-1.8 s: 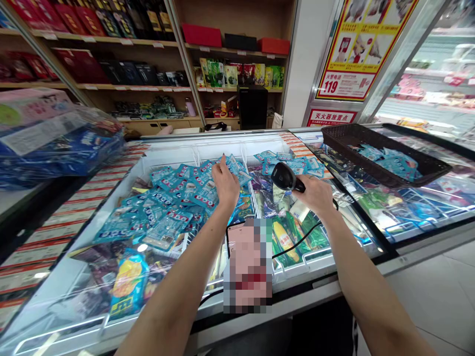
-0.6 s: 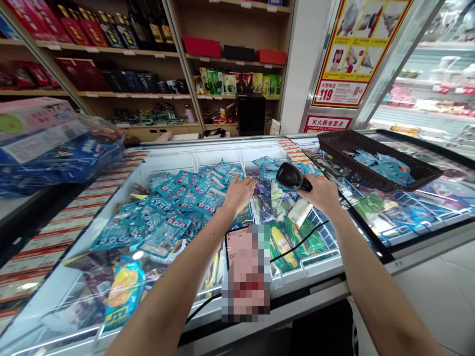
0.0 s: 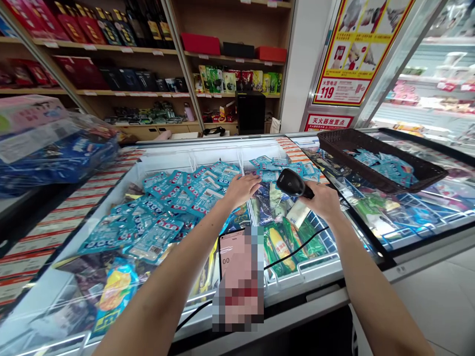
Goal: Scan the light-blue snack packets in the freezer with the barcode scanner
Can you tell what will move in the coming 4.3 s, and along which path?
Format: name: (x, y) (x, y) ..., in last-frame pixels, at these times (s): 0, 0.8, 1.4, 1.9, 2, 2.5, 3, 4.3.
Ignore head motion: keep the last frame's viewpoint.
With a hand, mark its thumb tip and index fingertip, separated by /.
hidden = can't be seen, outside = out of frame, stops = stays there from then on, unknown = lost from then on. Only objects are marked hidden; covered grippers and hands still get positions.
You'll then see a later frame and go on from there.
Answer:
black handheld barcode scanner: (292, 184) (286, 189) (281, 189) (279, 189) (279, 190) (279, 190) (279, 190) (288, 187)
light-blue snack packet: (266, 176) (257, 178) (257, 178) (257, 178) (256, 178) (256, 179) (240, 171) hidden
left hand: (259, 186)/(262, 183) (251, 185)/(251, 168) (249, 183)/(251, 169) (249, 183)/(252, 169) (250, 182)/(252, 169) (250, 183)/(253, 169) (238, 176)/(235, 161) (233, 186)/(233, 187)
right hand: (302, 195)/(303, 185) (297, 200)/(296, 189) (291, 201)/(291, 190) (290, 201)/(290, 190) (290, 201)/(290, 190) (290, 201)/(291, 190) (290, 201)/(290, 190) (298, 198)/(299, 187)

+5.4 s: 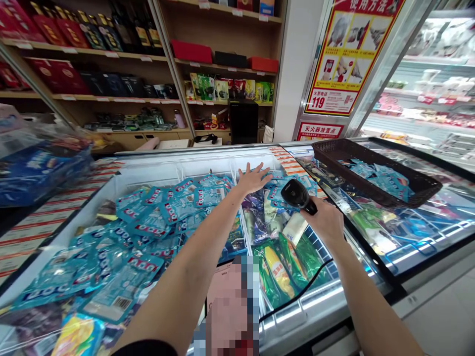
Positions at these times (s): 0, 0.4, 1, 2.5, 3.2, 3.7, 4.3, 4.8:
black handheld barcode scanner: (297, 195) (297, 195) (292, 199) (269, 216) (270, 217) (280, 208) stops
light-blue snack packet: hidden hidden (258, 196) (234, 206) (234, 206) (213, 198) stops
left hand: (272, 177)/(270, 169) (272, 200)/(274, 188) (255, 203)/(252, 188) (231, 206)/(229, 196) (232, 206)/(229, 196) (211, 202)/(209, 190) (244, 228)/(238, 228) (239, 214)/(240, 205)
right hand: (303, 208)/(307, 200) (303, 209)/(308, 200) (300, 214)/(304, 203) (284, 228)/(281, 214) (285, 229)/(282, 214) (291, 220)/(291, 207) stops

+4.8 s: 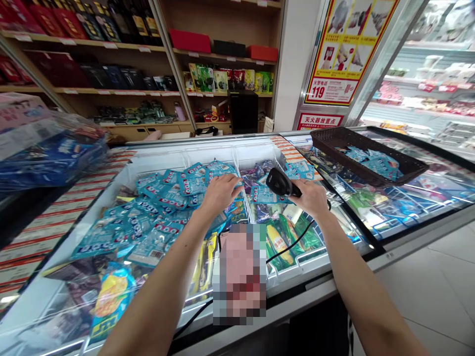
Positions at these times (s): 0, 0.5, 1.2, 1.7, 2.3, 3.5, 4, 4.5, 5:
black handheld barcode scanner: (281, 183) (279, 184) (275, 189) (274, 190) (282, 182) (290, 174) (290, 174) (289, 176) (284, 179)
light-blue snack packet: (263, 194) (259, 191) (249, 182) (248, 181) (234, 178) hidden hidden hidden hidden
light-blue snack packet: hidden hidden hidden hidden hidden (271, 180) (273, 178) (266, 184) (253, 181)
left hand: (243, 188)/(243, 182) (257, 200)/(256, 181) (243, 186)/(246, 174) (244, 186)/(246, 174) (232, 182)/(230, 168) (252, 191)/(259, 187) (260, 191)/(278, 183) (260, 193)/(265, 185) (252, 189)/(248, 174)
right hand: (289, 193)/(290, 182) (289, 194)/(290, 183) (285, 199)/(283, 187) (285, 200)/(283, 188) (291, 193)/(292, 182) (297, 187)/(301, 177) (298, 187)/(301, 177) (297, 188)/(300, 177) (292, 191)/(294, 180)

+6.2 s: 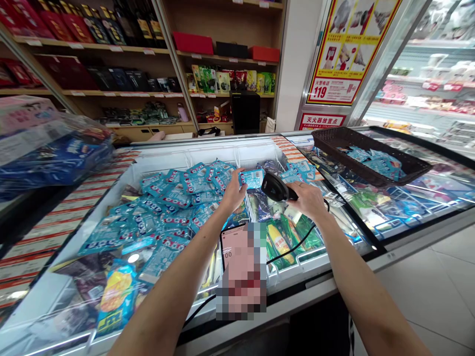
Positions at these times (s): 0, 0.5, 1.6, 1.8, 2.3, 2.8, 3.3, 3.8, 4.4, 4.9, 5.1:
black handheld barcode scanner: (276, 187) (281, 182) (288, 176) (287, 177) (285, 178) (280, 183) (277, 186) (282, 182) (302, 171) (297, 170) (302, 173)
light-blue snack packet: (252, 179) (235, 176) hidden hidden hidden hidden hidden hidden hidden hidden hidden
light-blue snack packet: hidden hidden (265, 183) (263, 185) (261, 184) (250, 175) (249, 176) (249, 175) (254, 181) (253, 177) hidden
left hand: (247, 185)/(244, 170) (232, 182)/(229, 169) (258, 192)/(264, 184) (262, 196)/(263, 185) (258, 190)/(254, 183) (241, 177)/(240, 167) (242, 178)/(242, 166) (240, 177)/(241, 166) (255, 187)/(254, 181) (253, 185)/(255, 181) (267, 191)/(265, 188)
right hand: (287, 197)/(286, 187) (290, 192)/(291, 182) (295, 189)/(298, 177) (294, 189)/(297, 179) (292, 190)/(295, 180) (290, 193)/(290, 184) (287, 196)/(287, 186) (291, 193)/(291, 183) (306, 183)/(312, 178) (305, 183)/(308, 173) (308, 186)/(312, 176)

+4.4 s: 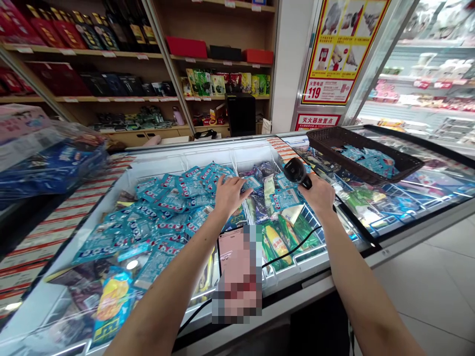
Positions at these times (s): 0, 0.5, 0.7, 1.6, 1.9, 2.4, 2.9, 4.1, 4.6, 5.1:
black handheld barcode scanner: (296, 172) (291, 171) (296, 174) (298, 175) (291, 181) (281, 191) (279, 192) (288, 184) (295, 179) (307, 172)
light-blue snack packet: (284, 199) (284, 199) (284, 199) (279, 192) (254, 179) (253, 181) (252, 182) (251, 179) (252, 181) (256, 179)
left hand: (250, 189)/(249, 183) (248, 187)/(251, 184) (263, 193)/(260, 190) (275, 199)/(267, 188) (249, 183)/(243, 175) (248, 183)/(244, 174) (248, 184)/(244, 175) (246, 182)/(244, 171) (258, 192)/(263, 189) (244, 186)/(246, 190)
right hand: (301, 183)/(306, 178) (299, 184)/(302, 174) (303, 187)/(306, 177) (305, 189)/(308, 179) (298, 192)/(301, 181) (291, 200)/(289, 189) (289, 203)/(288, 190) (296, 195)/(299, 184) (301, 191)/(305, 181) (310, 185)/(317, 178)

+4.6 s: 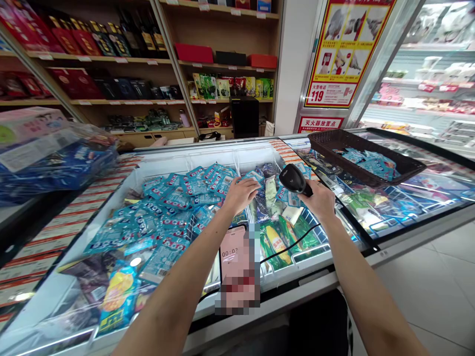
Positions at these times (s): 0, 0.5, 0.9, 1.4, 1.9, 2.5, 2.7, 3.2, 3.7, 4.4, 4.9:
black handheld barcode scanner: (294, 180) (307, 173) (310, 171) (316, 170) (311, 172) (301, 176) (297, 177) (281, 189) (277, 192) (276, 192) (287, 184)
light-blue snack packet: hidden (297, 197) (297, 197) (302, 198) (285, 194) (278, 187) (261, 183) (256, 183) (256, 181) stops
left hand: (258, 192)/(263, 188) (245, 186)/(247, 190) (245, 186)/(245, 188) (300, 208)/(310, 194) (275, 193)/(280, 195) (274, 190)/(273, 181) (255, 180)/(256, 175) (247, 180)/(250, 179) (248, 180)/(251, 178) stops
right hand: (300, 191)/(304, 182) (309, 186)/(316, 179) (311, 185)/(318, 179) (316, 182)/(323, 178) (312, 185)/(319, 179) (306, 188)/(311, 180) (303, 190)/(307, 181) (291, 199)/(290, 189) (286, 202)/(286, 191) (287, 202)/(286, 192) (295, 196)/(298, 185)

